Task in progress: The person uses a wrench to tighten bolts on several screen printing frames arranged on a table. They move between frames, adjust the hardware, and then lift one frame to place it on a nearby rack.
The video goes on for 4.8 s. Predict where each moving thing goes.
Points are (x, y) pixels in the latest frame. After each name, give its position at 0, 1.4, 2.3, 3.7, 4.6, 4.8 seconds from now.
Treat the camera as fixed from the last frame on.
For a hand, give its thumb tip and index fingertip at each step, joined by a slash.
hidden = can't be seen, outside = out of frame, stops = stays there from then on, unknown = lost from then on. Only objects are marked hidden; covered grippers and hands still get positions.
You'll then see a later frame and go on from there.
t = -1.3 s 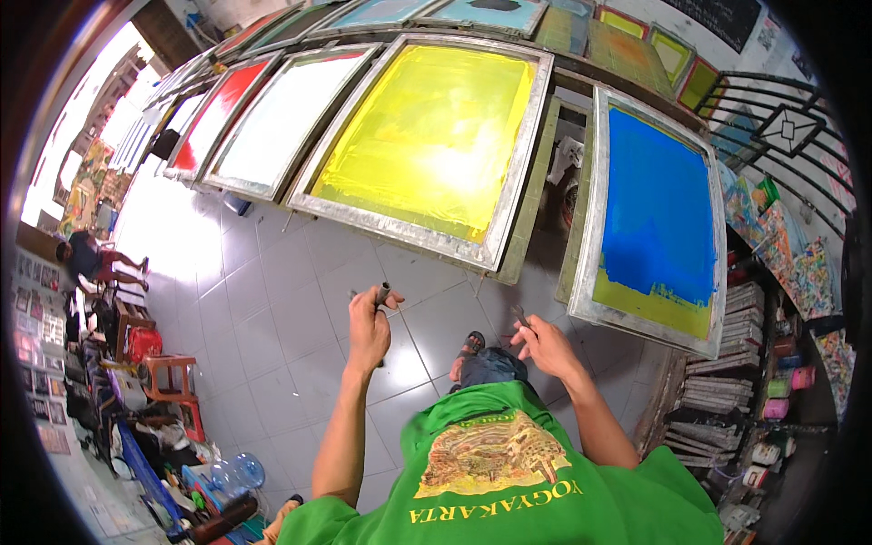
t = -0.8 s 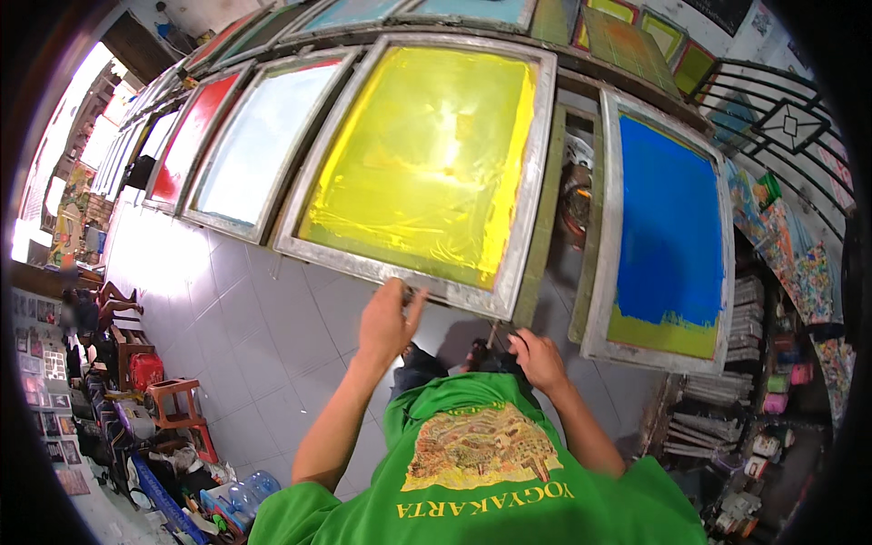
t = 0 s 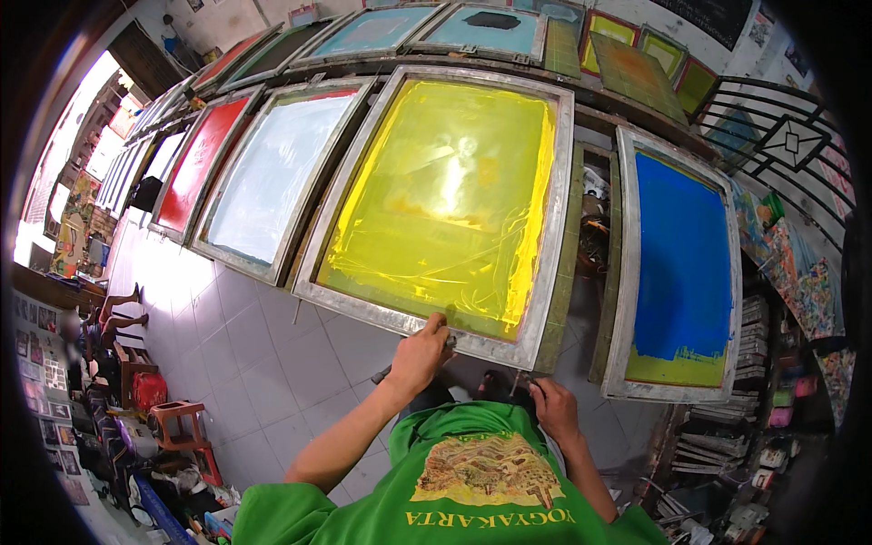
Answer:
yellow-inked screen printing frame: (443, 202) (458, 217) (451, 221) (435, 219) (441, 214) (441, 214)
Y-shaped socket wrench: (433, 349) (476, 355) (464, 342) (463, 380) (482, 431) (485, 430)
small open-ended spanner: hidden (415, 343) (514, 353) hidden hidden hidden
left hand: (454, 353)/(444, 338) (486, 352)/(471, 345) (526, 351)/(503, 346) (481, 371)/(472, 377) (502, 409)/(495, 418) (497, 415)/(499, 419)
right hand: (535, 387)/(536, 385) (539, 386)/(537, 383) (530, 385)/(535, 397) (543, 334)/(550, 319) (487, 431)/(479, 433) (493, 425)/(482, 431)

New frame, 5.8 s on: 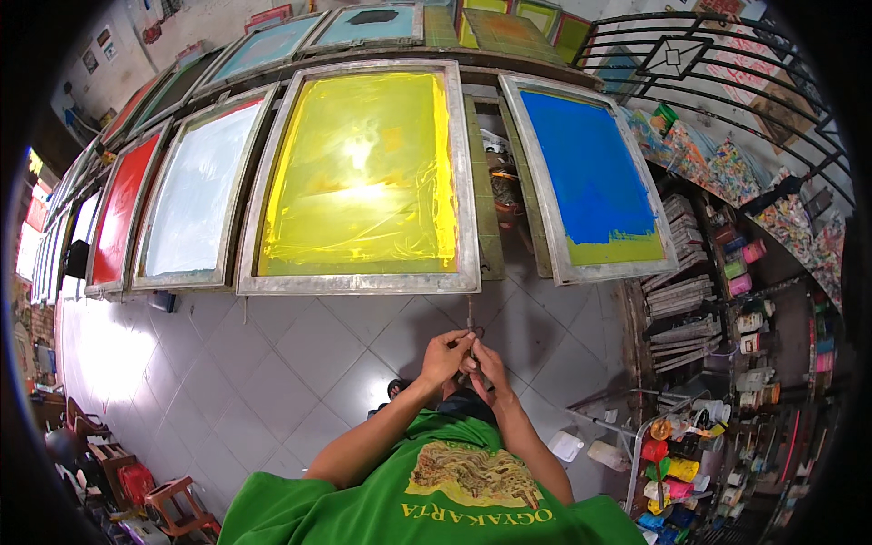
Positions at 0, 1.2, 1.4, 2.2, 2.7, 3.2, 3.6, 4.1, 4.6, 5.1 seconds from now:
right hand: (475, 342)/(463, 349) (466, 361)/(472, 361) (461, 357)/(458, 364) (472, 351)/(462, 359) (469, 353)/(465, 356) (471, 354)/(467, 358) (462, 353)/(457, 355) stops

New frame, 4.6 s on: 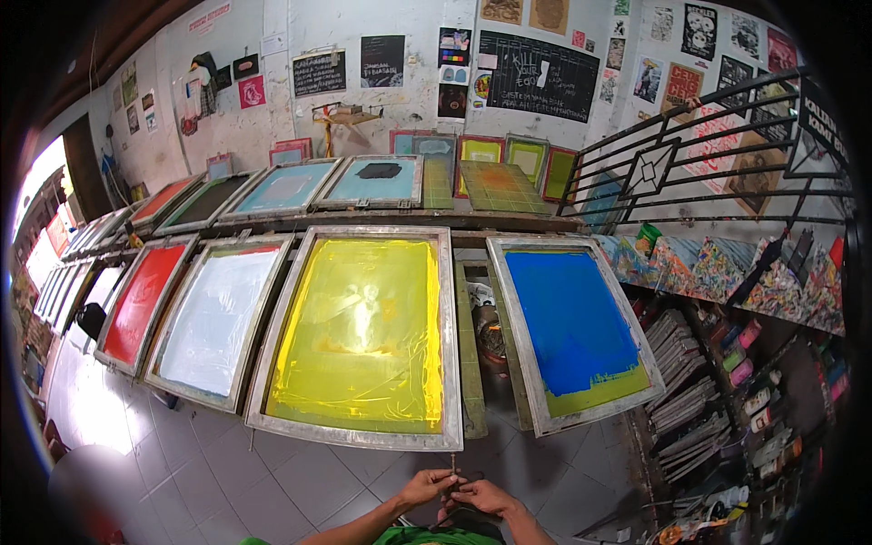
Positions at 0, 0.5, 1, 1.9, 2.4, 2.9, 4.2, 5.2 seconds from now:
left hand: (458, 480)/(462, 479) (461, 482)/(456, 487) (452, 482)/(462, 483) (451, 487)/(443, 490) (447, 486)/(452, 487) (462, 491)/(451, 495) (465, 485)/(461, 486) (464, 477)/(467, 484)

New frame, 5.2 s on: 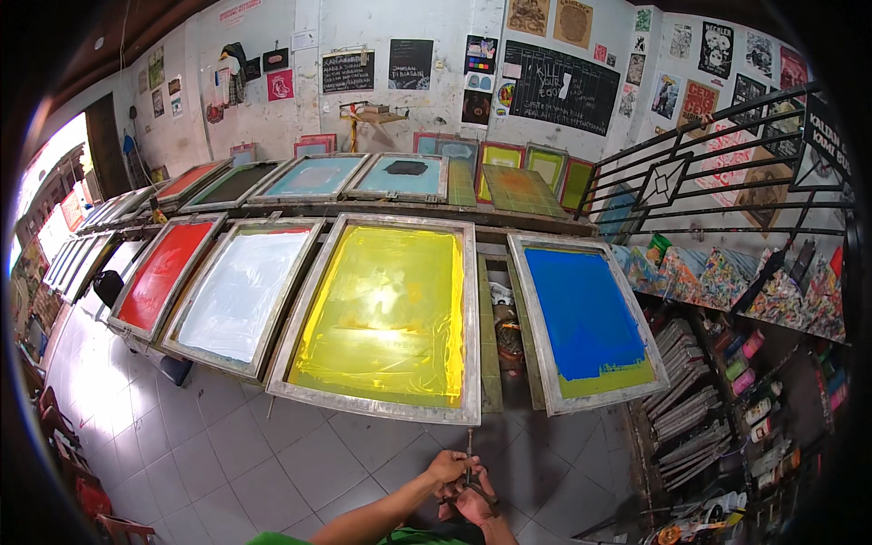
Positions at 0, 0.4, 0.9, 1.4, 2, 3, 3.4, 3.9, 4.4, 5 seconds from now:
left hand: (477, 454)/(479, 462) (474, 482)/(464, 476) (477, 498)/(469, 480) (460, 473)/(474, 486) (464, 486)/(456, 483) (465, 489)/(482, 503) (452, 491)/(460, 494) (487, 497)/(473, 487) (458, 481)/(471, 487) (457, 494)/(464, 477)
right hand: (478, 473)/(454, 475) (457, 476)/(483, 480) (472, 474)/(476, 482) (471, 460)/(461, 460) (466, 463)/(466, 468) (467, 468)/(461, 466) (466, 468)/(468, 469) (464, 468)/(471, 467) (466, 466)/(458, 468) (459, 469)/(468, 472)

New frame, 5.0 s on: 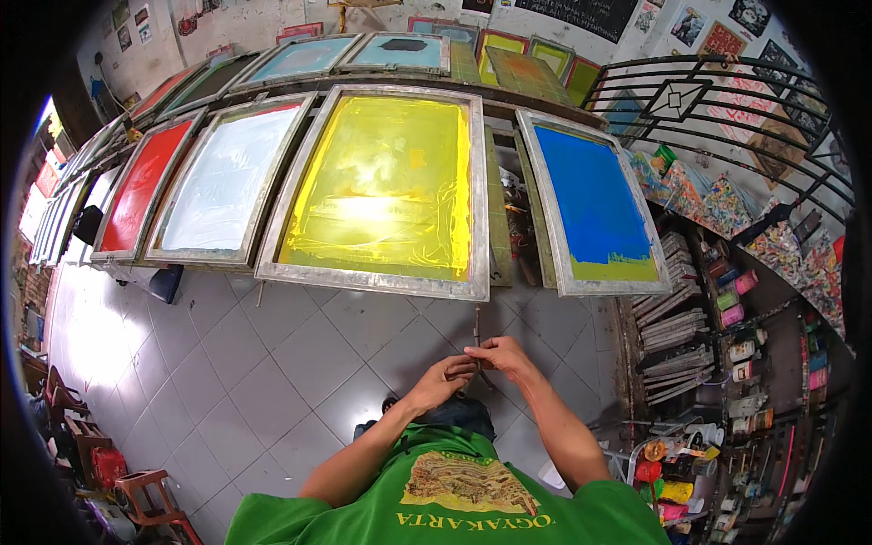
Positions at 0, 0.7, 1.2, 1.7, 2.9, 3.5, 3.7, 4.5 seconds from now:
Y-shaped socket wrench: (478, 371) (470, 370) (474, 368) (479, 371) (474, 378) (437, 387) (417, 382) (383, 324)
small open-ended spanner: hidden hidden hidden hidden hidden hidden (394, 364) (370, 315)
long metal bolt: (477, 322) (476, 322) (478, 322) (477, 322) (478, 321) (435, 372) hidden hidden
left hand: (466, 379)/(471, 359) (462, 370)/(476, 379) (477, 341)/(470, 343) (481, 334)/(480, 345) (484, 324)/(488, 330) (433, 360)/(440, 369) (408, 350)/(415, 369) (386, 299)/(391, 321)
right hand: (467, 350)/(475, 354) (472, 346)/(465, 350) (472, 352)/(476, 352) (477, 357)/(473, 363) (475, 364)/(472, 368) (438, 383)/(439, 379) (444, 360)/(441, 358) (508, 264)/(507, 259)

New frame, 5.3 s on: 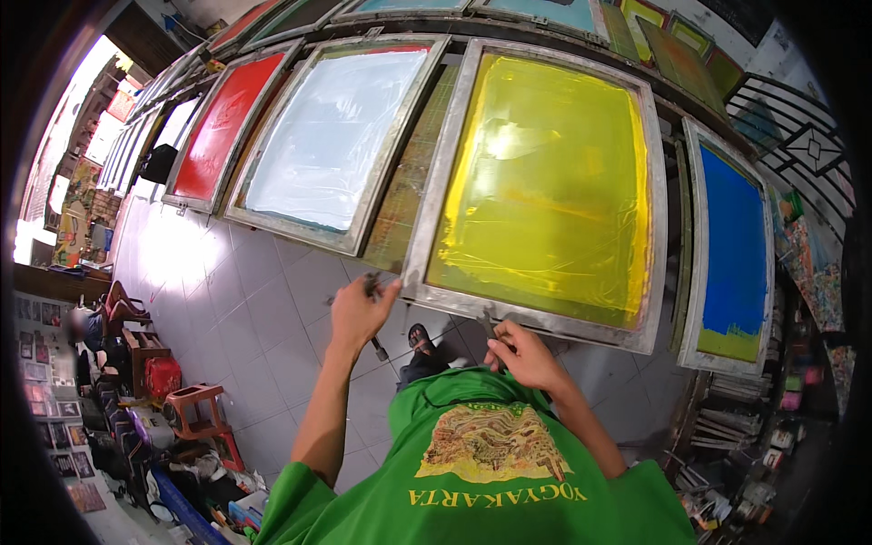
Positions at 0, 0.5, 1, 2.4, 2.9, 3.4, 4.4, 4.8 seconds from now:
yellow-inked screen printing frame: (548, 191) (546, 186) (548, 187) (540, 181) (536, 175) (533, 177) (548, 181) (560, 184)
Y-shaped socket wrench: (371, 307) (385, 281) (391, 281) (443, 273) (450, 274) (447, 271) (457, 272) (542, 304)
small open-ended spanner: (335, 300) (352, 273) (358, 280) (472, 308) (477, 312) (477, 304) (489, 306) (563, 343)
long metal bolt: (490, 323) (446, 325) hidden hidden hidden hidden hidden hidden
left hand: (398, 282)/(377, 293) (416, 279)/(398, 278) (424, 280)/(395, 288) (468, 301)/(461, 292) (473, 306)/(463, 294) (470, 301)/(464, 291) (481, 301)/(473, 295) (558, 331)/(553, 323)
right hand: (491, 344)/(493, 341) (440, 330)/(445, 324) (432, 311)/(435, 294) (439, 326)/(447, 328) (436, 327)/(445, 332) (435, 322)/(447, 331) (445, 326)/(457, 332) (436, 333)/(440, 318)

